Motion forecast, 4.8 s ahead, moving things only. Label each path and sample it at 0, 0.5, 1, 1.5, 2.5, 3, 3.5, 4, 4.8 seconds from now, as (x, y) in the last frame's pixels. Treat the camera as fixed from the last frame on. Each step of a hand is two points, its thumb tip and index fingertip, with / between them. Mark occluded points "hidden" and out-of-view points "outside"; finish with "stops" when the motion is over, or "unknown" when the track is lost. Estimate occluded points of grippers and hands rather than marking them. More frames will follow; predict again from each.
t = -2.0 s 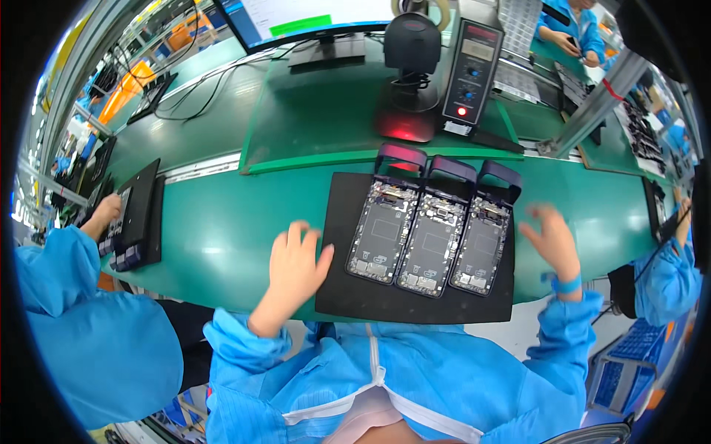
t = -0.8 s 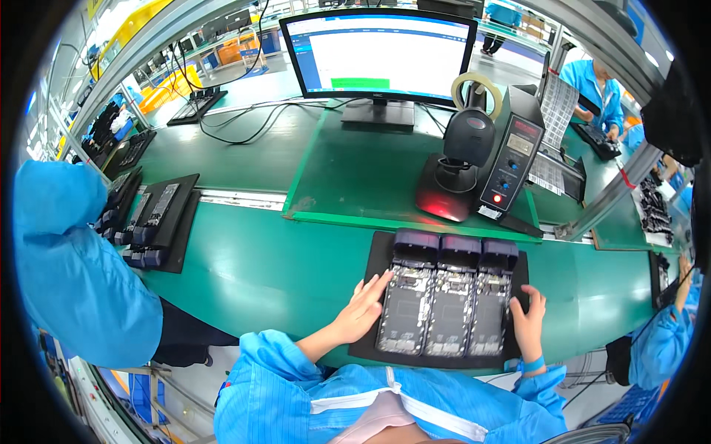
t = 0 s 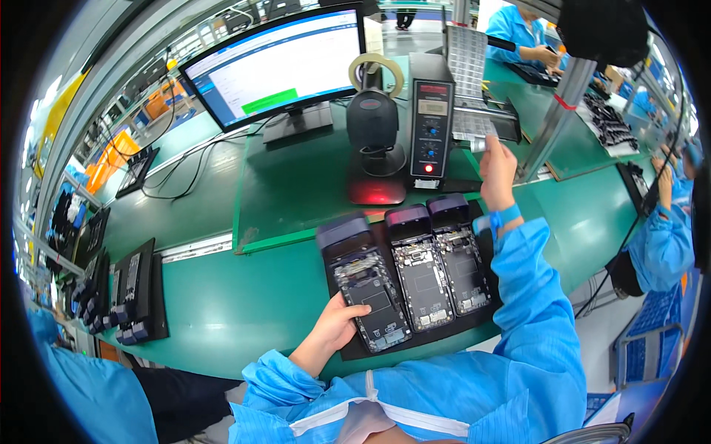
open handheld terminal housing: (364, 286) (323, 181) (351, 225) (364, 255) (357, 287) stops
open handheld terminal housing: (420, 270) (420, 270) (420, 270) (420, 270) (420, 270) (419, 276) (311, 180) (384, 231) (416, 269)
small white barcode label: (479, 145) (443, 167) (405, 234) (395, 249) (340, 229) stops
small white barcode label: hidden hidden hidden hidden hidden (403, 172) (466, 163) (402, 231) (390, 216)
left hand: (369, 306)/(370, 284) (329, 178)/(336, 168) (353, 258)/(353, 253) (364, 287)/(361, 260) (400, 305)/(370, 258) (425, 299)/(421, 273) (319, 179)/(326, 173) (394, 258)/(388, 240) (404, 282)/(370, 241)
right hand: (489, 137)/(482, 148) (439, 142)/(442, 163) (391, 262)/(394, 225) (375, 266)/(383, 238) (475, 135)/(472, 142) (417, 154)/(411, 164) (465, 136)/(464, 159) (394, 249)/(405, 222) (457, 203)/(460, 196)

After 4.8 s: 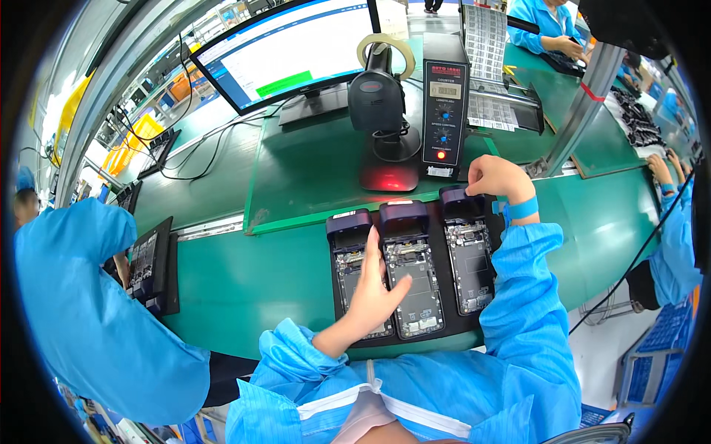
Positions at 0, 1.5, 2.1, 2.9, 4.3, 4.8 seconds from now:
open handheld terminal housing: (468, 251) (356, 244) (314, 162) (388, 244) (484, 261) (476, 260)
small white barcode label: hidden (467, 142) (443, 154) (435, 252) (488, 194) (481, 200)
left hand: (405, 274)/(373, 230) (364, 268)/(386, 241) (330, 158)/(337, 151) (415, 259)/(392, 208) (355, 305)/(338, 274) (358, 310)/(339, 276)
right hand: (471, 194)/(476, 186) (481, 125)/(471, 142) (451, 130)/(450, 149) (413, 282)/(435, 247) (507, 285)/(515, 264) (500, 291)/(507, 267)

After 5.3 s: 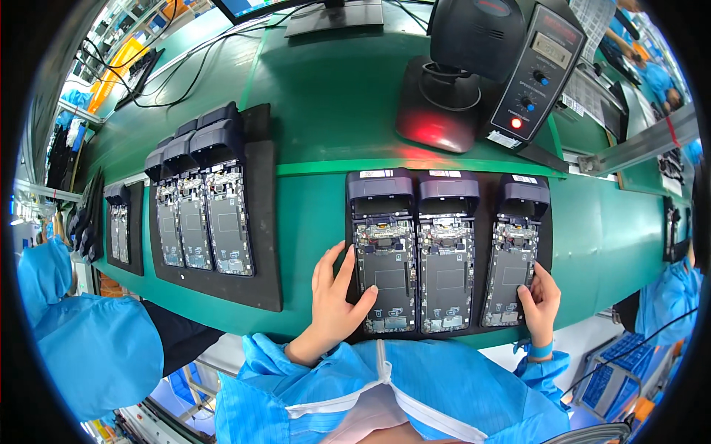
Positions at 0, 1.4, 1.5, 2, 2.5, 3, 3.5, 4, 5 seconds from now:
open handheld terminal housing: (513, 253) (666, 259) stops
black foam tray: (213, 220) (213, 220) (213, 208) (229, 200) (310, 254) (461, 269) (449, 275) stops
open handheld terminal housing: (168, 211) (168, 211) (179, 204) (181, 197) (236, 261) (417, 248) (424, 261) (365, 214) (427, 297)
open handheld terminal housing: (193, 205) (193, 205) (204, 199) (212, 182) (304, 232) (477, 245) (488, 267) stops
open handheld terminal housing: (227, 202) (227, 202) (229, 198) (249, 173) (376, 214) (530, 241) (544, 248) stops
small white barcode label: hidden hidden hidden hidden hidden hidden hidden (461, 97) outside
left hand: (371, 290)/(353, 249) (158, 232)/(158, 211) (155, 229)/(148, 220) (160, 218)/(158, 224) (204, 289)/(199, 271) (363, 272)/(351, 241) (402, 265)/(407, 231) (369, 220)/(380, 190) (430, 254)/(407, 204)
right hand: (522, 288)/(533, 265) (626, 235)/(633, 231) (592, 201)/(596, 196) (294, 243)/(299, 219) (439, 256)/(446, 226) (548, 267)/(557, 254) (585, 104)/(569, 110) (478, 102)/(464, 109) (444, 352)/(491, 289)

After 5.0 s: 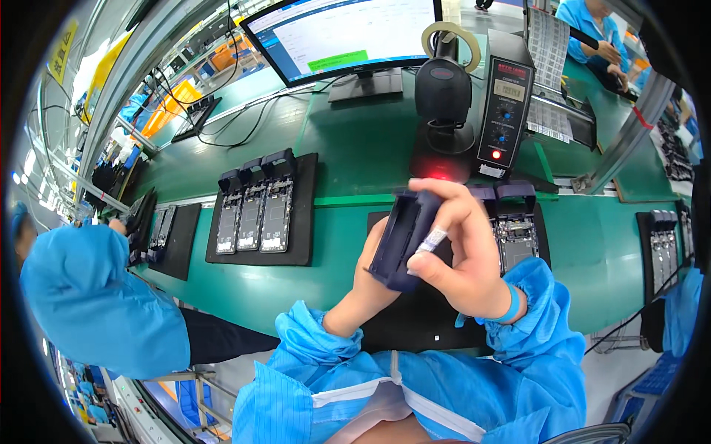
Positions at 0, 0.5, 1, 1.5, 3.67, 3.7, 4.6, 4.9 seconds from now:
open handheld terminal housing: (402, 239) (401, 275) stops
open handheld terminal housing: (487, 216) (487, 216) (487, 216) (487, 216) (466, 270) (465, 267) (451, 288) (451, 288)
open handheld terminal housing: (517, 231) (517, 231) (517, 231) (517, 231) (518, 246) (516, 246) (454, 240) (453, 236)
small white barcode label: (430, 243) (399, 204) stops
left hand: (423, 247)/(407, 212) (398, 279)/(376, 236) (406, 228)/(396, 192) (468, 245)/(437, 213) (458, 277)/(458, 250) (456, 276)/(456, 249) (473, 262)/(478, 249) (468, 259)/(472, 241)
right hand: (410, 266)/(433, 221) (582, 143)/(573, 151) (567, 131)/(559, 141) (577, 137)/(569, 147) (529, 187)/(535, 174) (526, 191)/(532, 175) (557, 130)/(550, 138) (550, 127)/(538, 135)

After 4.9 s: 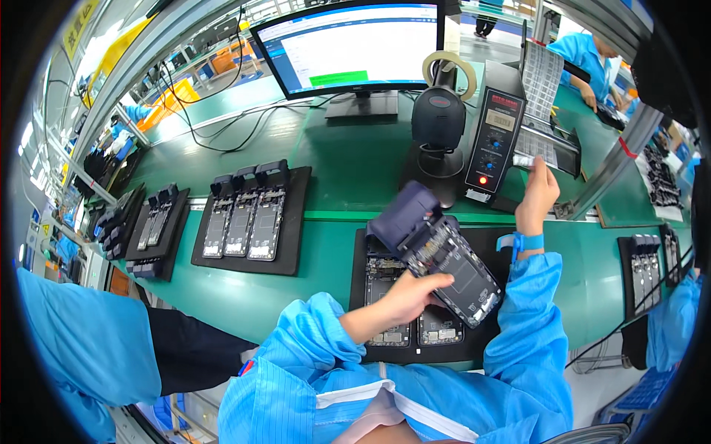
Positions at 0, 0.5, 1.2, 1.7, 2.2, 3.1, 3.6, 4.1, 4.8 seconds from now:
open handheld terminal housing: (437, 255) (372, 170) (457, 247) (463, 253) (330, 206) (171, 230) (169, 229) (167, 229) (190, 226)
small white barcode label: (523, 161) (483, 171) (490, 276) (500, 275) (221, 194) hidden hidden hidden hidden
left hand: (451, 277)/(455, 260) (376, 174)/(389, 169) (455, 272)/(463, 220) (455, 273)/(458, 221) (372, 242)/(368, 197) (178, 242)/(172, 213) (172, 241)/(170, 213) (167, 242)/(169, 215) (196, 238)/(198, 199)
right hand: (535, 156)/(524, 163) (494, 157)/(488, 170) (473, 302)/(499, 253) (462, 295)/(496, 257) (572, 72)/(561, 14) outside outside outside unknown

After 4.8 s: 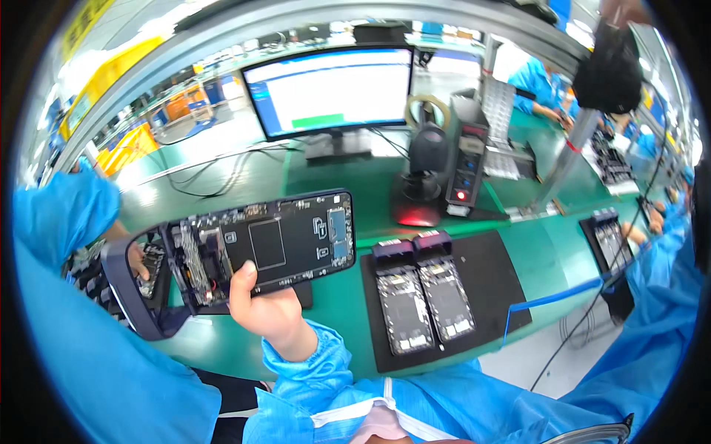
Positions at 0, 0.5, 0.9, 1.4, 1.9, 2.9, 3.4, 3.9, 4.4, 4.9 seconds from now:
black foam tray: (444, 300) (444, 300) (444, 300) (444, 300) (444, 300) (443, 293) (490, 297) (539, 220) (516, 168) hidden
open handheld terminal housing: (401, 300) (401, 300) (401, 300) (401, 300) (401, 300) (403, 296) (472, 267) (530, 191) hidden hidden
open handheld terminal housing: (443, 289) (443, 289) (443, 289) (443, 289) (443, 289) (442, 287) (496, 289) (545, 211) hidden hidden
open handheld terminal housing: (235, 258) (497, 271) (487, 276) (488, 280) (483, 281) (479, 281) (519, 311) (557, 232) hidden hidden
small white barcode label: hidden hidden (480, 225) (477, 233) (472, 235) (466, 233) hidden hidden hidden hidden
left hand: (246, 268)/(237, 231) (491, 269)/(494, 262) (459, 289)/(450, 265) (382, 329)/(372, 303) (388, 335)/(377, 303) (384, 325)/(388, 307) (436, 270)/(452, 261) (457, 243)/(465, 241) (244, 290)/(243, 285) (186, 269)/(178, 272)

